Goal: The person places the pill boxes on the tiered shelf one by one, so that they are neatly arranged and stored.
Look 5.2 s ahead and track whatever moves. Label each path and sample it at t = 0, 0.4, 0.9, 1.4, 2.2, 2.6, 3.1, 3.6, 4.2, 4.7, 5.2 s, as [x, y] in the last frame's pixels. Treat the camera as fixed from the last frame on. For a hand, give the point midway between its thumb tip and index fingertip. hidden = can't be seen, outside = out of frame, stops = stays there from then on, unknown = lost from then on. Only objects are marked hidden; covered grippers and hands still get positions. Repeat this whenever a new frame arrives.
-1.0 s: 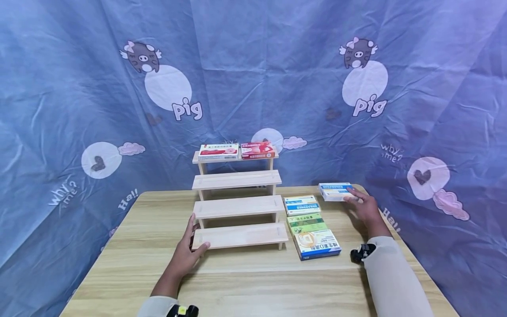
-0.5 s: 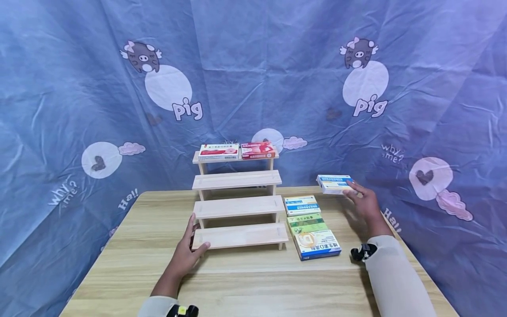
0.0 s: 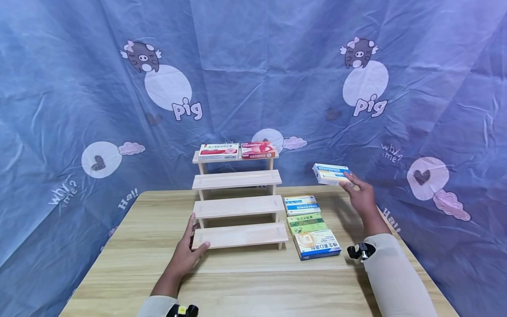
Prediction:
white, light blue and yellow pill box: [331, 174] [327, 169] [318, 164] [305, 159] [287, 153] [270, 159] [253, 163] [234, 170] [221, 174] [217, 176] [217, 177]
right hand: [350, 178] [345, 173] [335, 169] [322, 164] [301, 160] [284, 164] [265, 169] [245, 175] [231, 178] [226, 179] [225, 179]

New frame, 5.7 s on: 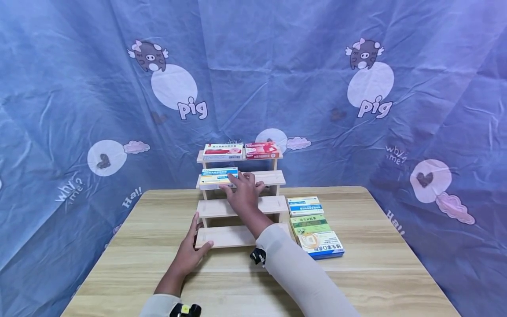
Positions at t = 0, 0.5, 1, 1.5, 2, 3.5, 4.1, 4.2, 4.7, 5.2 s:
right hand: [227, 179] [231, 183] [241, 185] [259, 185] [279, 188] [325, 216] [336, 232] [338, 234] [341, 241] [341, 245]

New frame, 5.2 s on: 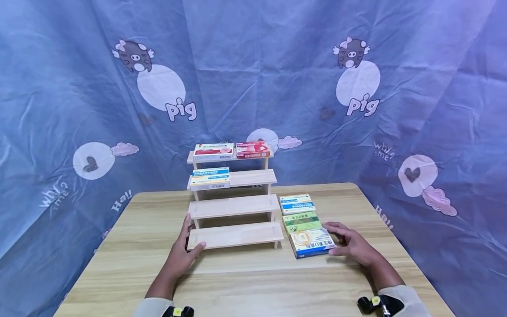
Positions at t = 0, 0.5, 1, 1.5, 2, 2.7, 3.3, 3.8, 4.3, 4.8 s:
dark blue and white vitamin D box: [312, 242] [313, 243] [313, 241] [314, 242] [315, 243] [318, 246] [317, 247] [319, 239] [320, 232] [319, 225]
right hand: [332, 241] [331, 242] [332, 243] [333, 244] [334, 247] [337, 252] [338, 252] [339, 245] [341, 239] [341, 231]

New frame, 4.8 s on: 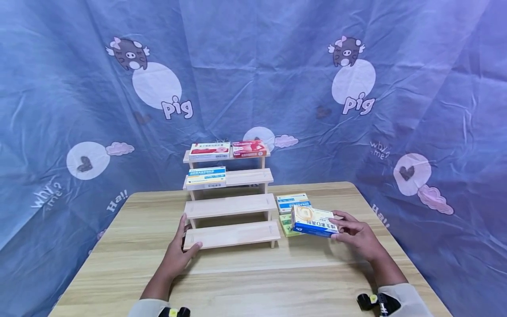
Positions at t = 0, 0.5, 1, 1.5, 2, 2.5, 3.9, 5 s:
dark blue and white vitamin D box: [315, 222] [317, 207] [313, 196] [306, 180] [291, 170] [275, 172] [251, 173] [250, 173]
right hand: [338, 229] [340, 218] [336, 206] [328, 190] [312, 179] [294, 178] [269, 174] [268, 171]

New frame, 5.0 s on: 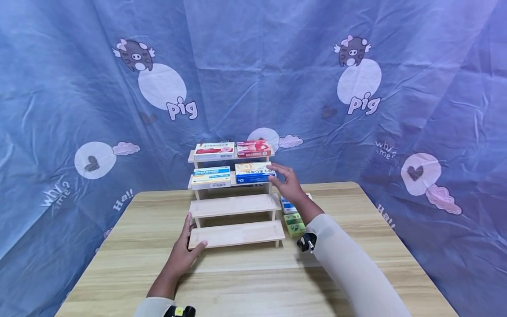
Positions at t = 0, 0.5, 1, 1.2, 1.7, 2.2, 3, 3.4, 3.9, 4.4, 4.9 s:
green pill box: [295, 225] [295, 225] [295, 225] [295, 225] [295, 225] [295, 225] [295, 225] [295, 225] [295, 225] [307, 224] [307, 224]
right hand: [273, 172] [276, 172] [290, 175] [295, 178] [308, 188] [314, 196] [324, 207] [326, 210] [322, 216] stops

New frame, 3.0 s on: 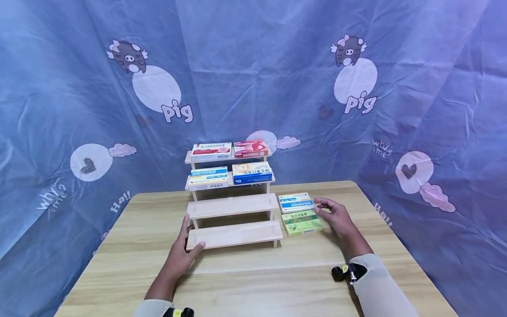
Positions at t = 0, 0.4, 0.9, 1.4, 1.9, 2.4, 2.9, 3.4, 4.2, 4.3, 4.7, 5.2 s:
right hand: [321, 206] [323, 210] [319, 216] [318, 217] [318, 219] [317, 222] [315, 226] [315, 227] [317, 225] [317, 225] [319, 219] [320, 215]

